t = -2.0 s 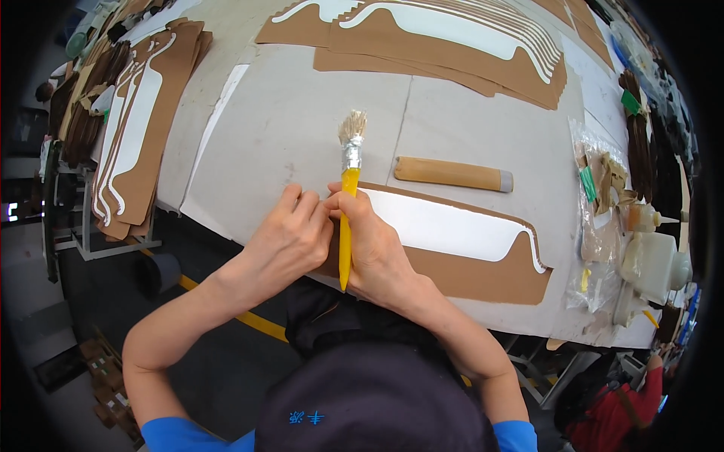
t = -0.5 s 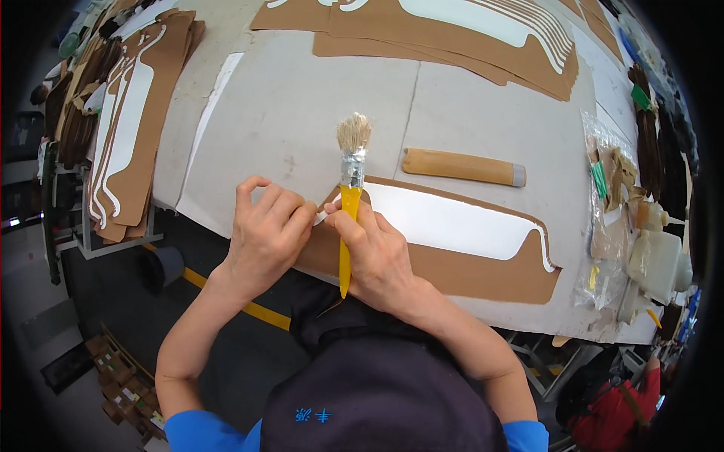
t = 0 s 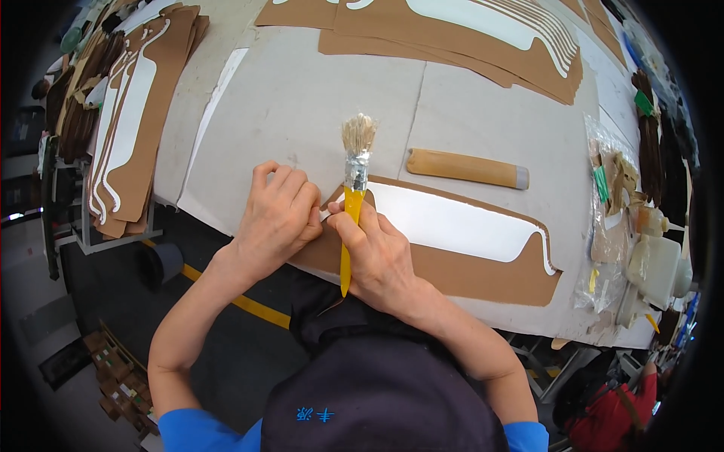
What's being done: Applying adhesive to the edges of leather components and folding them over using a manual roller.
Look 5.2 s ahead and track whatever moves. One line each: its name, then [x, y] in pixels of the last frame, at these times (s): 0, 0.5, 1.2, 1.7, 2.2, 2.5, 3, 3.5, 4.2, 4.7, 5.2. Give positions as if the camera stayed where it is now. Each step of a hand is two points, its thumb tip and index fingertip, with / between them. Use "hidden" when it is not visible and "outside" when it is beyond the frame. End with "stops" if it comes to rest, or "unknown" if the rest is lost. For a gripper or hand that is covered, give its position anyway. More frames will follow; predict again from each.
yellow-handled glue brush: [353, 198] [361, 201] [390, 228] [401, 240] [359, 241] [358, 240] [347, 241] [347, 253] [627, 358] [644, 322] [635, 332]
brown leather piece with white lining: [441, 235] [440, 237] [421, 243] [417, 239] [417, 210] [414, 212] [411, 213] [418, 213] [448, 239] stops
left hand: [312, 209]/[309, 203] [310, 205]/[305, 202] [309, 227]/[295, 203] [303, 217]/[293, 197] [307, 224]/[285, 182] [301, 222]/[287, 185] [296, 225]/[288, 187] [293, 228]/[288, 189] [208, 198]/[217, 213] [189, 223]/[193, 218] [197, 229]/[200, 222]
right hand: [340, 249]/[329, 211] [343, 247]/[330, 213] [376, 261]/[369, 226] [396, 261]/[385, 236] [366, 263]/[328, 246] [373, 261]/[326, 252] [361, 269]/[317, 247] [357, 262]/[315, 250] [627, 355]/[628, 354] [646, 316]/[640, 316] unknown

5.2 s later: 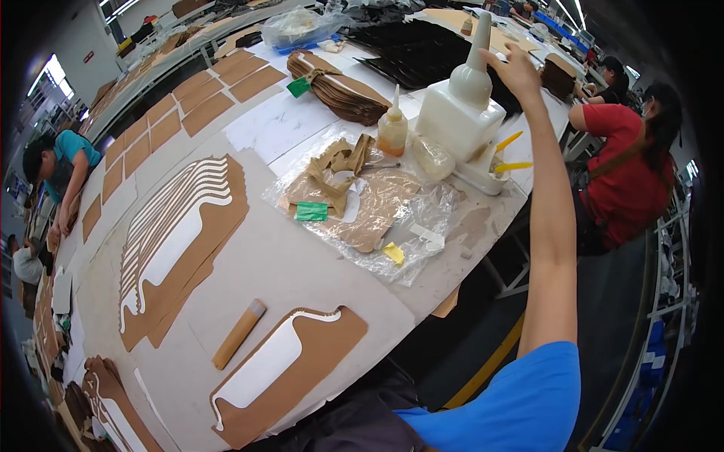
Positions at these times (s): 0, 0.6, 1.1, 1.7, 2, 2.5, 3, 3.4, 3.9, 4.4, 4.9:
flat bamboo folding tool with grey tip: [239, 333] [239, 333] [239, 333] [239, 333] [239, 333] [239, 333] [239, 333] [239, 333] [239, 333] [242, 335] [287, 238]
grey bulb-shaped mallet: [472, 77] [562, 173] [520, 139] [487, 159] stops
brown leather piece with white lining: [277, 371] [277, 371] [277, 371] [279, 374] [272, 384] [290, 373] [299, 380] [166, 339] [107, 299] stops
left hand: outside outside outside outside outside outside [269, 445]/[266, 441] [263, 447]/[259, 444] outside outside outside
right hand: [474, 54]/[500, 54] [576, 166]/[582, 163] [509, 122]/[530, 120] [311, 315]/[301, 296] [268, 341]/[266, 332] [303, 337]/[290, 323] [304, 361]/[290, 349] [142, 306]/[134, 310] [88, 270]/[84, 267] [269, 325]/[247, 314] [307, 252]/[292, 239]

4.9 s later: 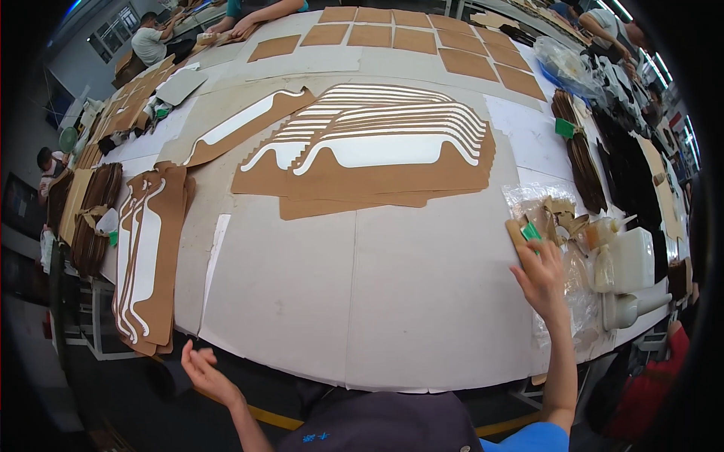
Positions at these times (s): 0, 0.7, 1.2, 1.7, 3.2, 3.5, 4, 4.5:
brown leather piece with white lining: [385, 165] [387, 138] [528, 104] [360, 306] [373, 314] [376, 315] [373, 316] [365, 306]
left hand: [192, 349]/[195, 339] [379, 196]/[375, 178] [352, 189]/[374, 195] [353, 286]/[358, 269] [442, 306]/[445, 306] [439, 304]/[445, 309] [433, 299]/[450, 303] [420, 310]/[436, 297]
right hand: [513, 267]/[517, 249] [410, 139]/[409, 139] [517, 222]/[510, 191] [426, 268]/[420, 239] [457, 313]/[456, 311] [458, 318]/[455, 313] [459, 328]/[453, 319] [455, 324]/[450, 296]

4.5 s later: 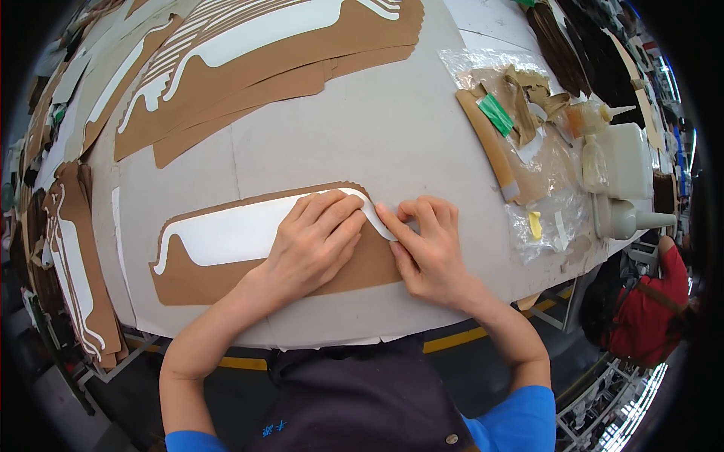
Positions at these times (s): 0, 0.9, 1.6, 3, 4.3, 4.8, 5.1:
flat bamboo folding tool with grey tip: [489, 144] [489, 144] [489, 144] [489, 144] [485, 145] [469, 233] [440, 256]
brown leather piece with white lining: [271, 246] [282, 260] [269, 265] [261, 257] [265, 247] [264, 256] [265, 268]
left hand: [347, 234]/[362, 214] [190, 274]/[168, 253] [201, 274]/[181, 265] [206, 272]/[185, 251] [147, 259]/[145, 251] [356, 262]/[356, 236] [356, 287]/[353, 263]
right hand: [400, 245]/[383, 209] [464, 251]/[455, 246] [201, 240]/[197, 237] [222, 219]/[204, 230] [501, 161]/[500, 137] [453, 257]/[453, 217] [427, 268]/[403, 239]

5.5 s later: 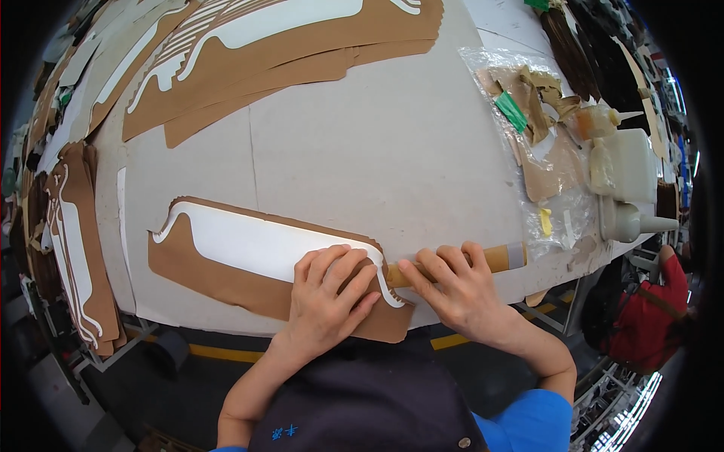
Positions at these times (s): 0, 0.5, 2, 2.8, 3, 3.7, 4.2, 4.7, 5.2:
flat bamboo folding tool with grey tip: [457, 264] [450, 238] [379, 179] [287, 159] [246, 153] [232, 180] [222, 182] [189, 183] [177, 198]
brown leather piece with white lining: [269, 262] [267, 260] [260, 264] [254, 270] [249, 265] [269, 295] [268, 299] stops
left hand: [369, 294]/[373, 266] [369, 294]/[370, 262] [325, 278]/[327, 259] [276, 257]/[260, 238] [254, 249]/[236, 233] [274, 274]/[243, 253] [274, 279]/[245, 259] [273, 281]/[241, 258] [261, 283]/[240, 267]
right hand: [426, 290]/[408, 259] [422, 273]/[405, 245] [376, 237]/[364, 231] [303, 208]/[286, 208] [269, 198]/[254, 201] [274, 209]/[240, 219] [267, 212]/[234, 223] [233, 221]/[222, 228] [216, 232]/[193, 233]

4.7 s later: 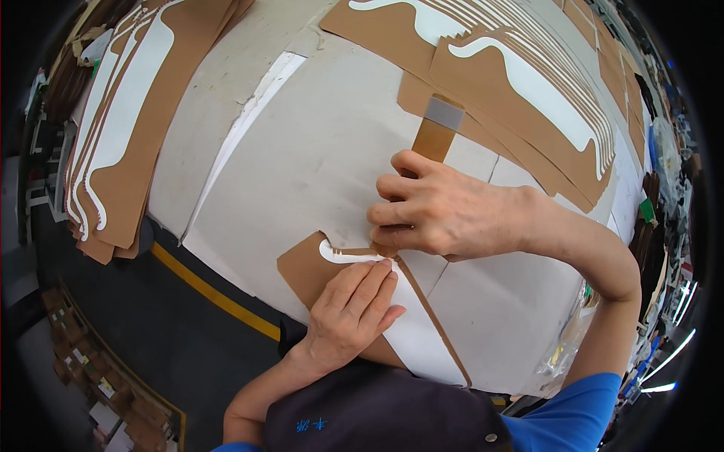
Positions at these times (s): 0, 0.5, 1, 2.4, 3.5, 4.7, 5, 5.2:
flat bamboo folding tool with grey tip: [419, 175] [426, 198] [556, 294] hidden [560, 311] stops
brown leather piece with white lining: [390, 322] [390, 326] [403, 336] [153, 104] stops
brown leather piece with white lining: [532, 115] [532, 115] [532, 115] [629, 161] [424, 273] [424, 286] [425, 291] [431, 285]
left hand: [393, 305]/[390, 273] [383, 302]/[385, 282] [379, 282]/[392, 262] [491, 121]/[490, 83] [374, 215]/[382, 193] [480, 280]/[489, 288] [479, 277]/[490, 289] [478, 273]/[498, 280]
right hand: [413, 238]/[399, 237] [400, 242]/[378, 226] [549, 295]/[560, 279] [627, 167]/[631, 160] [503, 302]/[504, 286] [490, 302]/[492, 296] [490, 312]/[493, 301] [486, 313]/[495, 296]

